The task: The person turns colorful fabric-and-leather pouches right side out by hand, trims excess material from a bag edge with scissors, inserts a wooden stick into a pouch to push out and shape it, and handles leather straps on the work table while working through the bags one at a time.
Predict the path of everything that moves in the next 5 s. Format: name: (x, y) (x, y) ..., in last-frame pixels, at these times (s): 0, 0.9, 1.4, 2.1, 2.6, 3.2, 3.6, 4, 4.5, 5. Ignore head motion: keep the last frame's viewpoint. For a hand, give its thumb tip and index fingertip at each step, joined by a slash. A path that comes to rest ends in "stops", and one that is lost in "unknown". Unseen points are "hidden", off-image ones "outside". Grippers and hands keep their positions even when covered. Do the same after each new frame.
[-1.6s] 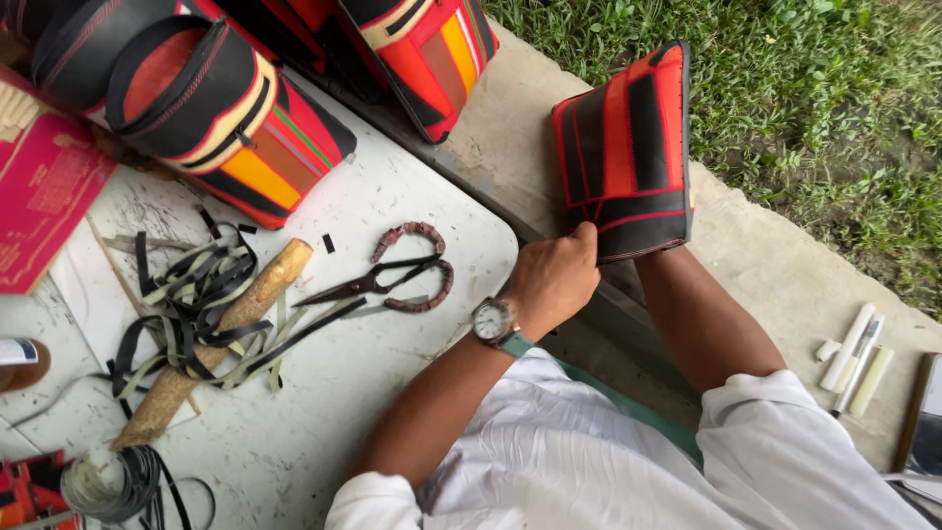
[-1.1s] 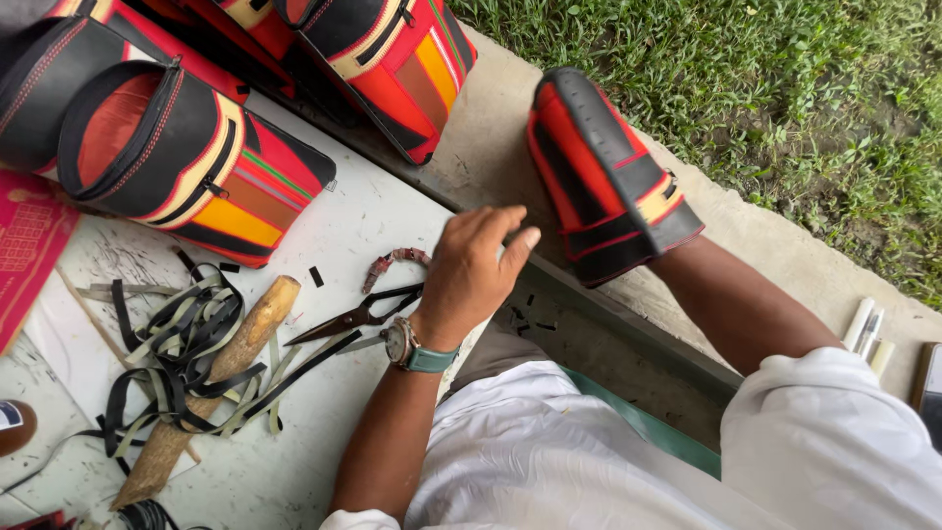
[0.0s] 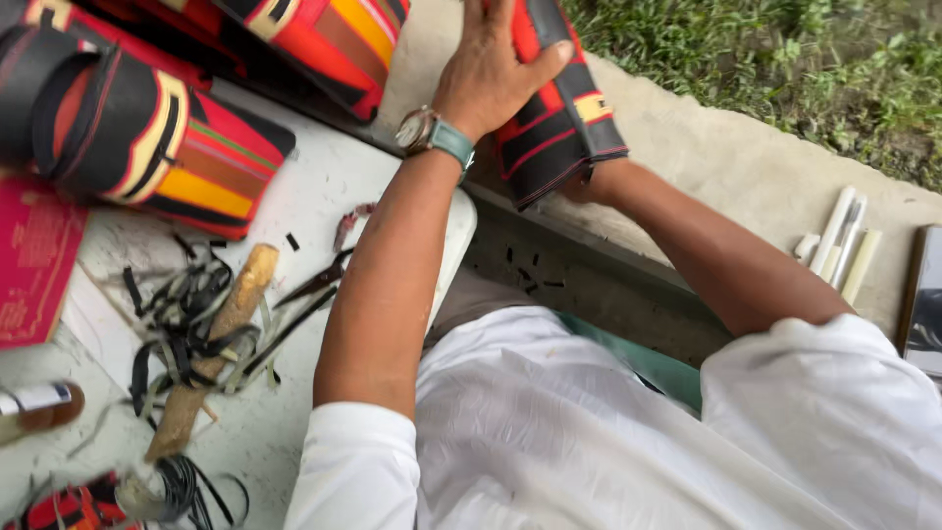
red and black patchwork pouch with yellow corner: (553, 96) (554, 38) (533, 37) (542, 63) (531, 69) (526, 80) (525, 96) (550, 99) (552, 40) (550, 76)
left hand: (559, 55)/outside (432, 95)/(408, 69) (413, 100)/(414, 86) (546, 17)/outside (528, 9)/outside (512, 22)/outside (483, 34)/outside (464, 99)/(452, 67) (440, 94)/(436, 80) (466, 58)/(415, 14)
right hand: (536, 157)/(520, 137) (519, 4)/outside (488, 4)/outside (496, 76)/(484, 34) (506, 124)/(481, 94) (565, 199)/(544, 175) (508, 146)/(501, 122) (519, 88)/(503, 60) (499, 20)/outside (517, 54)/(493, 22)

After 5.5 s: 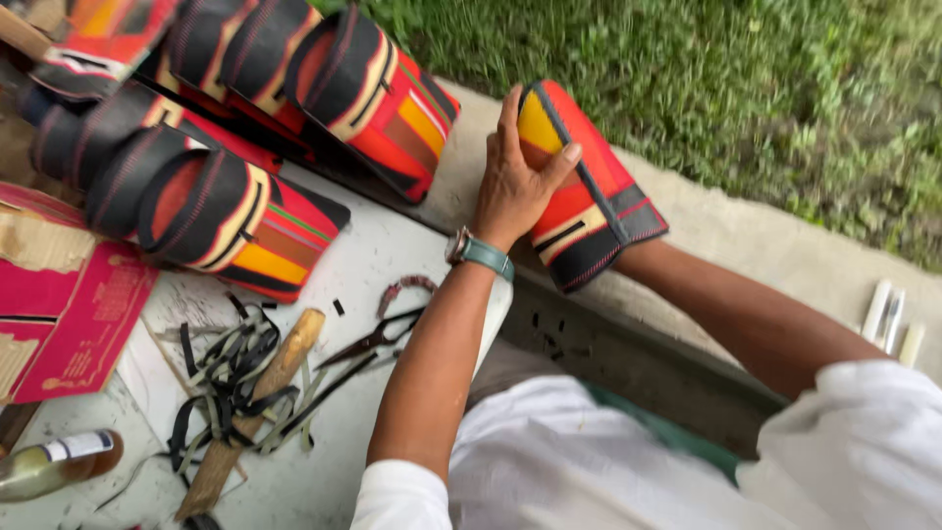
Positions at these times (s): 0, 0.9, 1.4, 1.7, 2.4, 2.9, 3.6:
red and black patchwork pouch with yellow corner: (581, 184) (577, 180) (545, 146) (548, 176) (495, 191) (501, 194) (446, 194)
left hand: (583, 150)/(515, 83) (573, 151)/(517, 82) (471, 128)/(480, 131) (470, 174)/(458, 170) (502, 225)/(492, 211) (511, 235)/(483, 222) (480, 258)/(420, 200)
right hand: (561, 148)/(535, 121) (610, 263)/(613, 265) (592, 204)/(595, 178) (589, 207)/(558, 159) (537, 189)/(509, 168) (539, 188)/(509, 168) (495, 215)/(478, 202)

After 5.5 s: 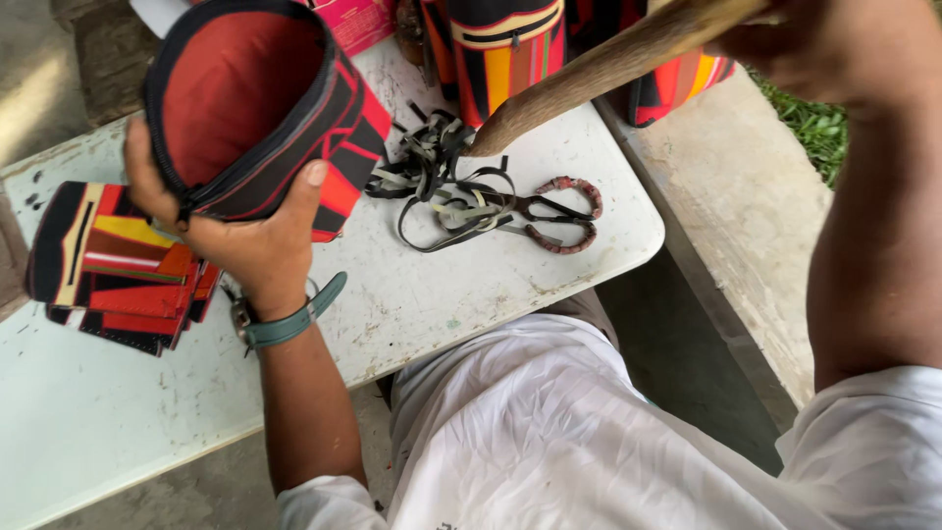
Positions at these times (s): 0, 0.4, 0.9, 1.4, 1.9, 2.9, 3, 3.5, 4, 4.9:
red and black patchwork pouch with yellow corner: (272, 125) (455, 137) (682, 186) (848, 193) (831, 171) (812, 187) (819, 187) (826, 196) (820, 190) (798, 208)
wooden stick: hidden (776, 200) (760, 202) outside outside outside outside outside outside (899, 197)
left hand: (321, 170)/(153, 134) (469, 201)/(360, 103) (646, 234)/(643, 111) (787, 257)/(819, 128) (788, 251)/(804, 110) (755, 250)/(795, 139) (752, 247)/(793, 140) (761, 263)/(810, 139) (756, 252)/(808, 139) (750, 269)/(805, 172)

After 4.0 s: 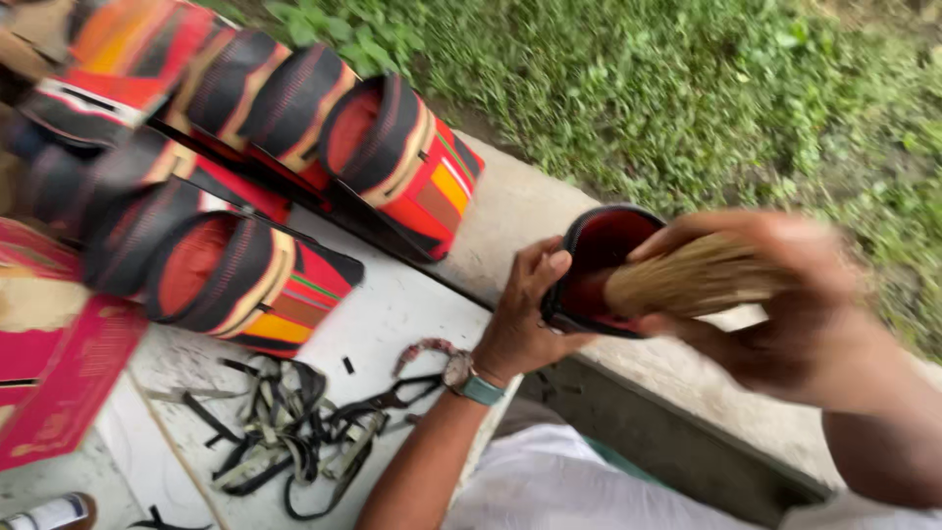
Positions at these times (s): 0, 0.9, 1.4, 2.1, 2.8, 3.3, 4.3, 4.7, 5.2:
red and black patchwork pouch with yellow corner: (606, 272) (601, 293) (622, 298) (608, 282) (597, 280) (615, 278) (575, 298) (580, 276) (606, 298)
wooden stick: (692, 277) (660, 307) (729, 274) (692, 273) (657, 286) (698, 248) (628, 276) (655, 275) (767, 296)
left hand: (598, 333)/(566, 257) (603, 348)/(584, 282) (577, 333)/(595, 297) (594, 341)/(566, 268) (595, 338)/(572, 277) (591, 337)/(579, 276) (560, 335)/(524, 258) (565, 323)/(534, 250) (565, 328)/(554, 270)
right hand: (627, 311)/(713, 194) (670, 338)/(730, 243) (729, 329)/(792, 243) (700, 294)/(757, 194) (655, 331)/(696, 234) (665, 310)/(681, 245) (644, 334)/(684, 255) (626, 309)/(682, 205) (651, 320)/(683, 232)

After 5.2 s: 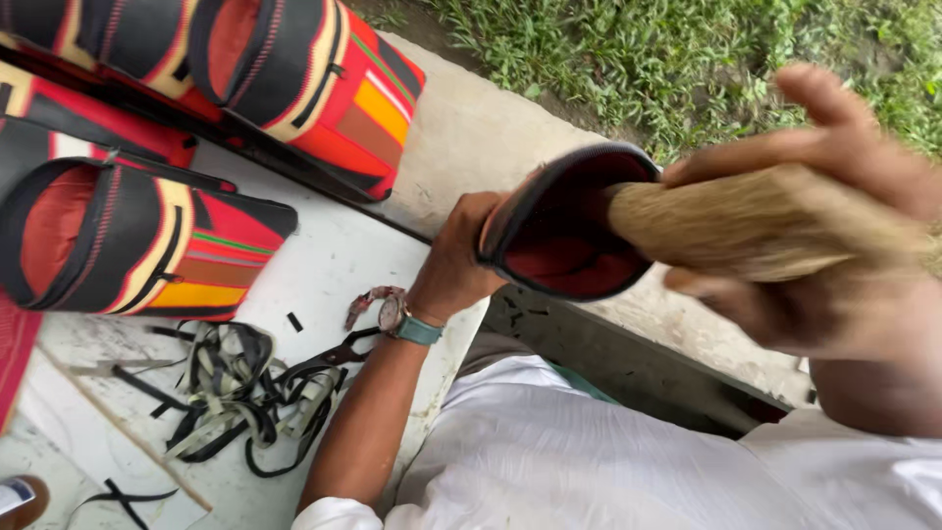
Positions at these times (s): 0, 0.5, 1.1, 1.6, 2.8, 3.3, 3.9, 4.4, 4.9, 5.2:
red and black patchwork pouch with yellow corner: (567, 224) (587, 247) (559, 243) (564, 220) (581, 234) (570, 208) (565, 138) (357, 235) (233, 341) (206, 375)
wooden stick: (751, 224) (771, 240) (647, 236) (675, 220) (768, 214) (721, 186) (708, 144) (774, 175) (495, 134) (446, 160)
left hand: (525, 258)/(509, 195) (537, 262)/(513, 206) (530, 254)/(513, 203) (516, 256)/(514, 205) (520, 251)/(515, 207) (526, 253)/(505, 190) (537, 231)/(503, 168) (378, 297)/(319, 261) (222, 393)/(244, 351) (204, 423)/(230, 365)
right hand: (615, 255)/(656, 148) (720, 269)/(815, 140) (629, 299)/(663, 185) (634, 281)/(654, 178) (700, 281)/(766, 145) (666, 231)/(723, 126) (692, 205)/(727, 99) (745, 310)/(850, 266) (488, 195)/(460, 172) (435, 231)/(381, 201)

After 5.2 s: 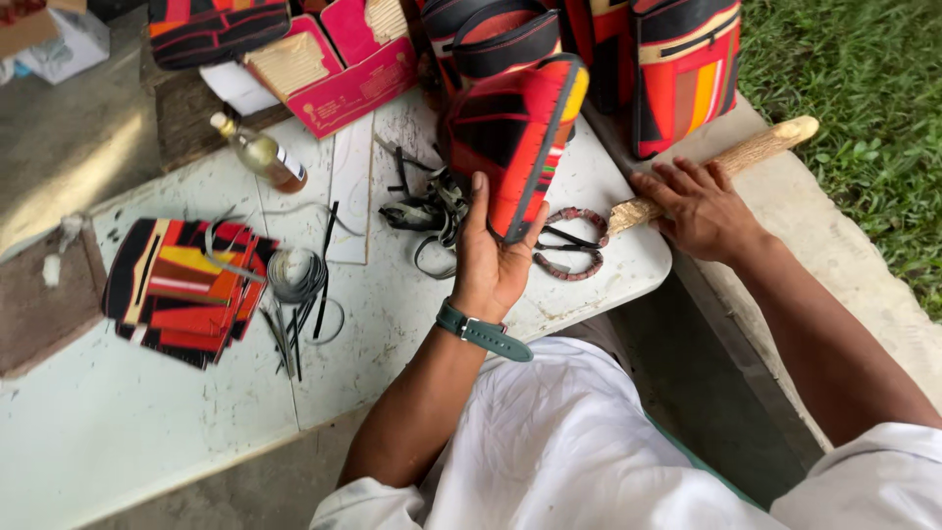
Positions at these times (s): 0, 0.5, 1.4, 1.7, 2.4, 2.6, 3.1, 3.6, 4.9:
red and black patchwork pouch with yellow corner: (512, 144) (487, 150) (485, 146) (491, 189) (441, 196) (500, 169) (547, 113) (556, 119) (556, 119)
wooden stick: (714, 174) (709, 159) (709, 156) (709, 156) (709, 156) (709, 156) (705, 160) (686, 178) (608, 188)
flat black and red patchwork pouch: (218, 29) (218, 29) (218, 29) (218, 29) (218, 29) (218, 29) (218, 29) hidden (194, 27)
left hand: (473, 178)/(505, 167) (467, 189)/(488, 170) (487, 219)/(469, 174) (504, 262)/(462, 202) (396, 235)/(417, 191) (451, 215)/(457, 164) (543, 146)/(485, 106) (565, 271)/(556, 239) (179, 8)/(189, 60)
right hand: (653, 227)/(638, 175) (632, 218)/(645, 153) (561, 349)/(546, 293) (578, 223)/(596, 124) (546, 280)/(584, 204) (563, 213)/(593, 147) (698, 187)/(683, 132) (673, 197)/(657, 172) (579, 220)/(576, 188)

